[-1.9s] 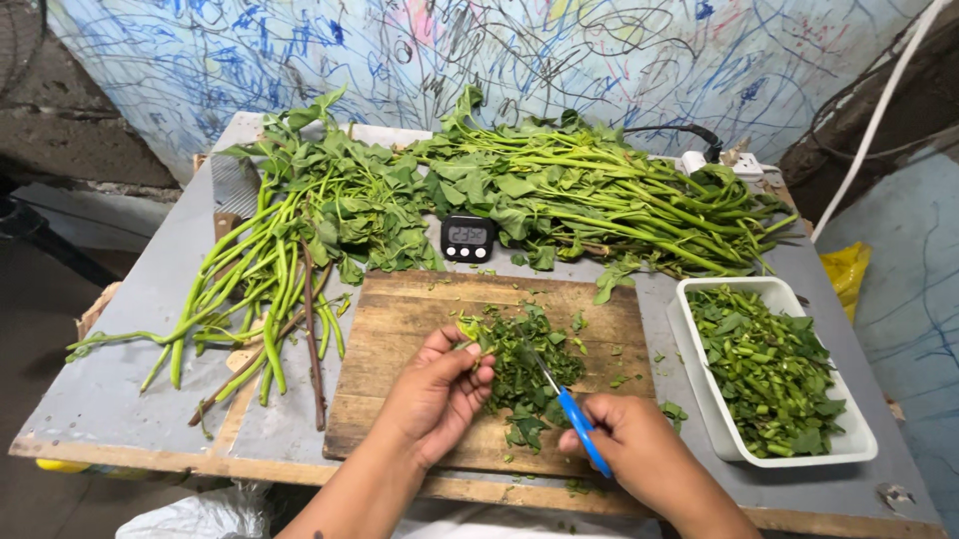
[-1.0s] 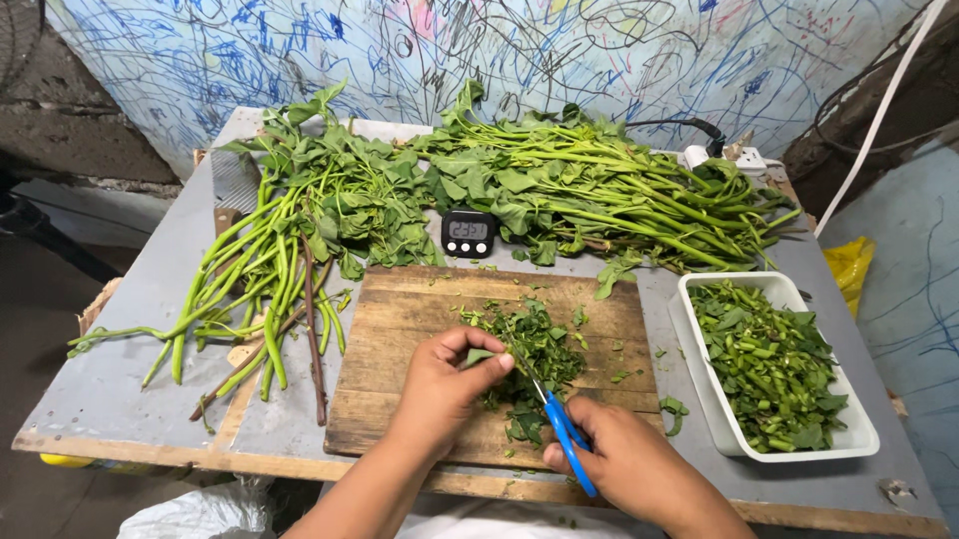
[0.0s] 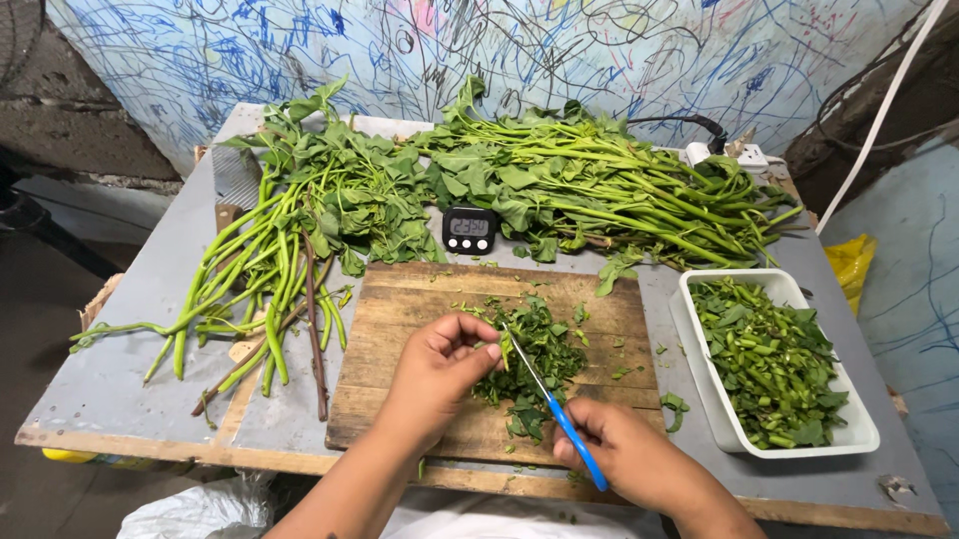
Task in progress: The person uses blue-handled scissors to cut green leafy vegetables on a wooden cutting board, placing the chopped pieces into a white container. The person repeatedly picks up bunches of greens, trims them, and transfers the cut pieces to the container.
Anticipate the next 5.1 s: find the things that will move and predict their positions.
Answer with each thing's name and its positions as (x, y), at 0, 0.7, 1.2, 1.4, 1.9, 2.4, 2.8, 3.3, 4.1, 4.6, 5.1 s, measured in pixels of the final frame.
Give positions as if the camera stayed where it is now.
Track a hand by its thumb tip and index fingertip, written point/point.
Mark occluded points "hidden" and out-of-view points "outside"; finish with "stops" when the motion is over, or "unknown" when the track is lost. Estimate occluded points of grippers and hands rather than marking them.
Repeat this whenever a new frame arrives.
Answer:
blue-handled scissors: (557, 410) (558, 401) (550, 405) (552, 400) (545, 398) (566, 393) (609, 346) (601, 362) hidden hidden hidden
small leafy green sprig: (494, 347) (506, 353) (508, 365) (510, 354) (508, 346) hidden hidden hidden hidden hidden hidden
small bunch of leafy green stems: hidden hidden hidden hidden hidden hidden hidden hidden hidden (446, 294) (443, 350)
left hand: (498, 351)/(496, 339) (499, 351)/(496, 343) (510, 356)/(502, 352) (504, 353)/(498, 348) (497, 342)/(495, 336) (481, 335)/(458, 324) (471, 342)/(472, 334) (453, 331)/(451, 324) (441, 324)/(440, 313) (434, 316)/(445, 297) (428, 318)/(435, 308)
right hand: (555, 449)/(566, 450) (553, 436)/(569, 443) (542, 448)/(565, 441) (548, 436)/(566, 443) (539, 438)/(562, 436) (558, 428)/(576, 432) (602, 389)/(648, 362) (635, 402)/(635, 372) (374, 174)/(366, 167) (437, 297)/(434, 288) (373, 166)/(370, 155)

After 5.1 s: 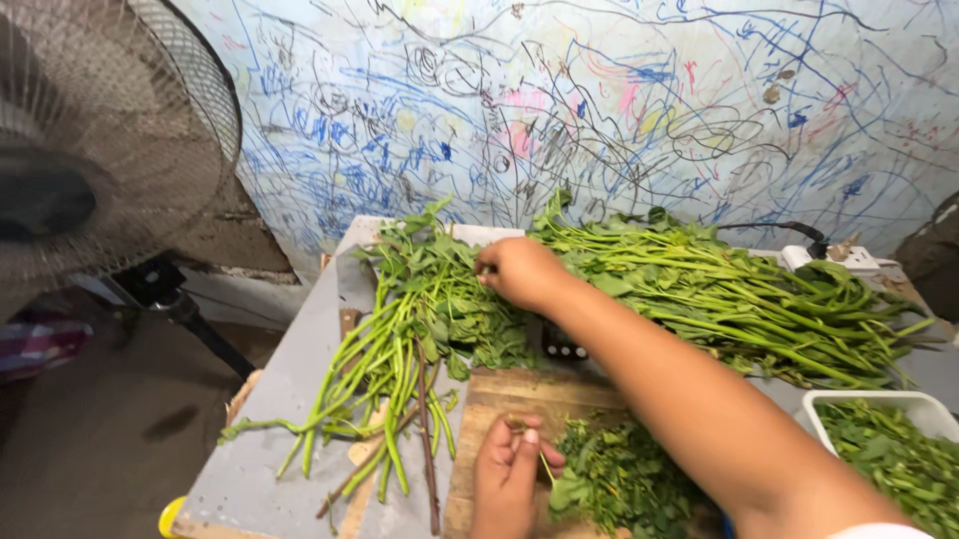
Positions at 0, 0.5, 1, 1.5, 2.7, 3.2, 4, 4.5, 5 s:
small bunch of leafy green stems: (548, 470) (537, 466) (571, 491) (542, 506) (555, 502) (542, 496) (548, 495) (542, 479) (532, 472)
left hand: (532, 434)/(539, 423) (534, 429)/(544, 434) (550, 445)/(564, 443) (536, 439)/(552, 445) (528, 430)/(541, 439) (514, 422)/(525, 431) (526, 425)/(541, 431) (520, 422)/(534, 429) (498, 418)/(513, 420)
right hand: (481, 282)/(478, 272) (465, 251)/(463, 240) (574, 430)/(573, 420) (514, 324)/(518, 313) (530, 404)/(533, 395) (510, 351)/(508, 344) (545, 437)/(554, 421) (446, 293)/(448, 286) (551, 382)/(553, 363)

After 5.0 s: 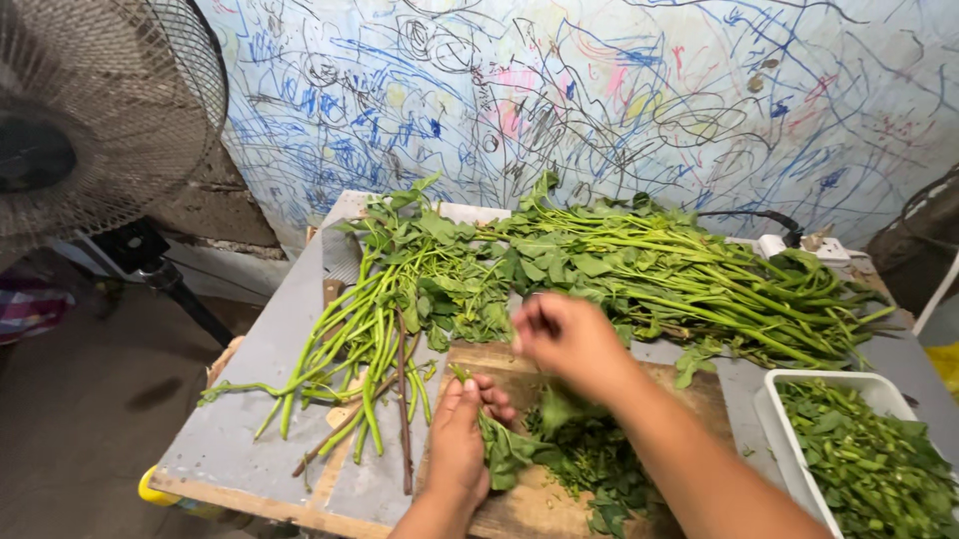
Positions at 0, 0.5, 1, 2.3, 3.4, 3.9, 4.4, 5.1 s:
small bunch of leafy green stems: (501, 434) (502, 439) (586, 429) (599, 455) (611, 443) (609, 446) (603, 446) (589, 446)
left hand: (470, 383)/(485, 385) (483, 383)/(504, 377) (550, 328)/(553, 292) (522, 395)/(523, 370) (512, 240)/(498, 251) (498, 231)/(498, 232) (586, 407)/(579, 394) (536, 351)/(532, 347)
right hand: (521, 349)/(524, 332) (494, 406)/(493, 394) (581, 385)/(576, 379) (593, 405)/(582, 389) (612, 389)/(603, 384) (599, 398)/(593, 396) (608, 392)/(597, 388) (597, 389)/(582, 384)

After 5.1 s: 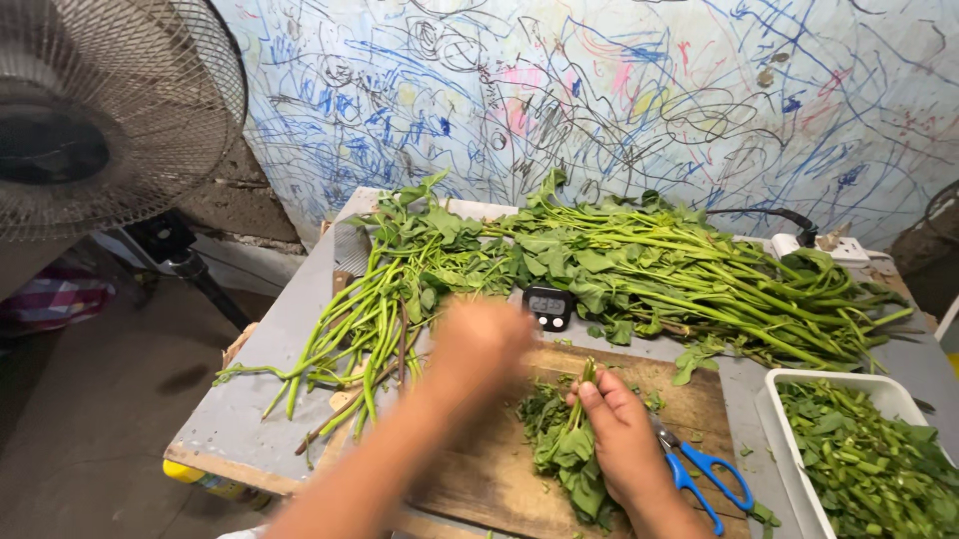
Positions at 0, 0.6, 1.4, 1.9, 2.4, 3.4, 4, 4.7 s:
blue-handled scissors: (683, 457) (683, 457) (683, 457) (683, 457) (683, 457) (683, 457) (691, 461) (652, 501)
small bunch of leafy green stems: (575, 443) (582, 446) (595, 445) (578, 455) (526, 468) (548, 449) (549, 420) (532, 444)
left hand: (521, 346)/(516, 342) (409, 231)/(409, 226) (583, 383)/(568, 357) (566, 390)/(595, 398) (580, 422)/(577, 455) (565, 470)/(586, 447) (551, 419)/(538, 426) (556, 408)/(553, 428)
right hand: (586, 387)/(572, 381) (584, 391)/(571, 390) (602, 382)/(587, 379) (580, 397)/(580, 375) (588, 445)/(587, 410) (606, 450)/(616, 491) (721, 508)/(741, 499) outside

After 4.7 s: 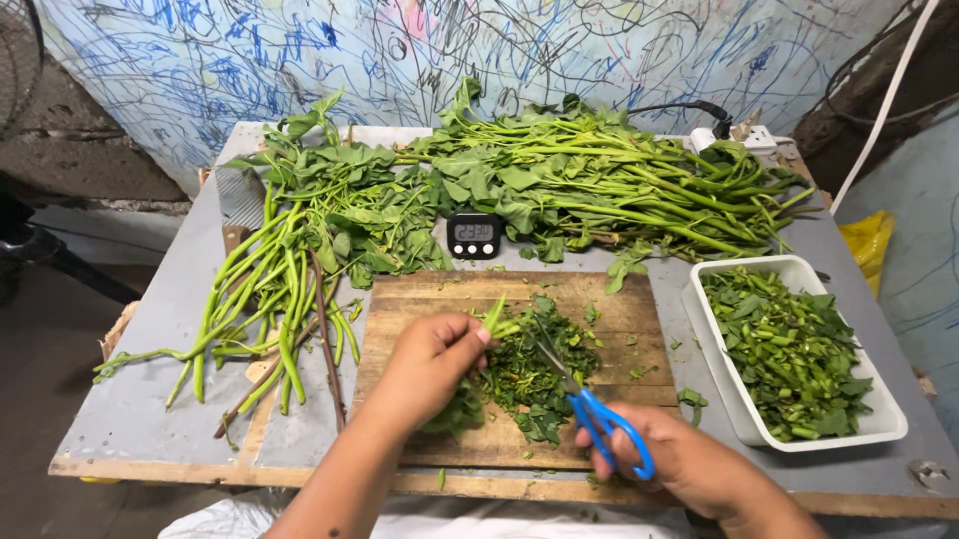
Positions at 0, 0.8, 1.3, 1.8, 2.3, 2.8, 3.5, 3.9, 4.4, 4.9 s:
blue-handled scissors: (586, 404) (585, 418) (576, 414) (573, 405) (581, 394) (562, 380) (568, 397) (569, 394) (573, 407) (574, 392)
small bunch of leafy green stems: (466, 374) (463, 413) (451, 409) (464, 407) (470, 387) (486, 395) (488, 399) (491, 400) (463, 400) (479, 376)
left hand: (485, 335)/(485, 355) (492, 379)/(498, 395) (491, 386)/(490, 399) (505, 376)/(510, 390) (489, 342)/(500, 358) (511, 349)/(522, 364) (525, 355)/(530, 370) (528, 357)/(536, 373) (513, 376)/(510, 392) (504, 319)/(511, 326)
right hand: (612, 439)/(587, 444) (601, 444)/(592, 457) (592, 448)/(607, 455) (588, 438)/(584, 440) (592, 423)/(592, 439) (568, 408)/(569, 425) (571, 431)/(578, 441) (581, 420)/(570, 437) (585, 445)/(604, 447) (579, 434)/(581, 424)

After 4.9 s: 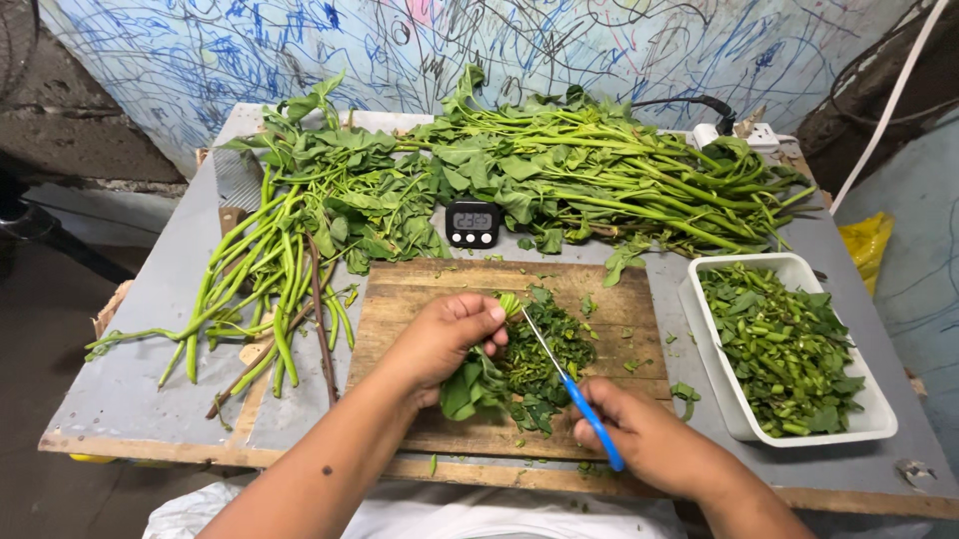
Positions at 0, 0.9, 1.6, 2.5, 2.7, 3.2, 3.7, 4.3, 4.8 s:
small bunch of leafy green stems: (477, 368) (480, 387) (481, 390) (476, 396) (473, 394) (484, 377) stops
left hand: (503, 312)/(510, 319) (515, 340)/(504, 340) (512, 344)/(506, 343) (516, 351)/(499, 333) (513, 349)/(507, 318) (505, 317)/(500, 305) (501, 306)/(497, 303) (520, 336)/(518, 332) (513, 327)/(496, 312)
right hand: (575, 428)/(577, 418) (580, 425)/(601, 435) (568, 428)/(589, 431) (572, 436)/(592, 437) (571, 433)/(591, 438) (569, 424)/(582, 433) (564, 424)/(578, 428) (561, 427)/(581, 421) (567, 416)/(588, 426)

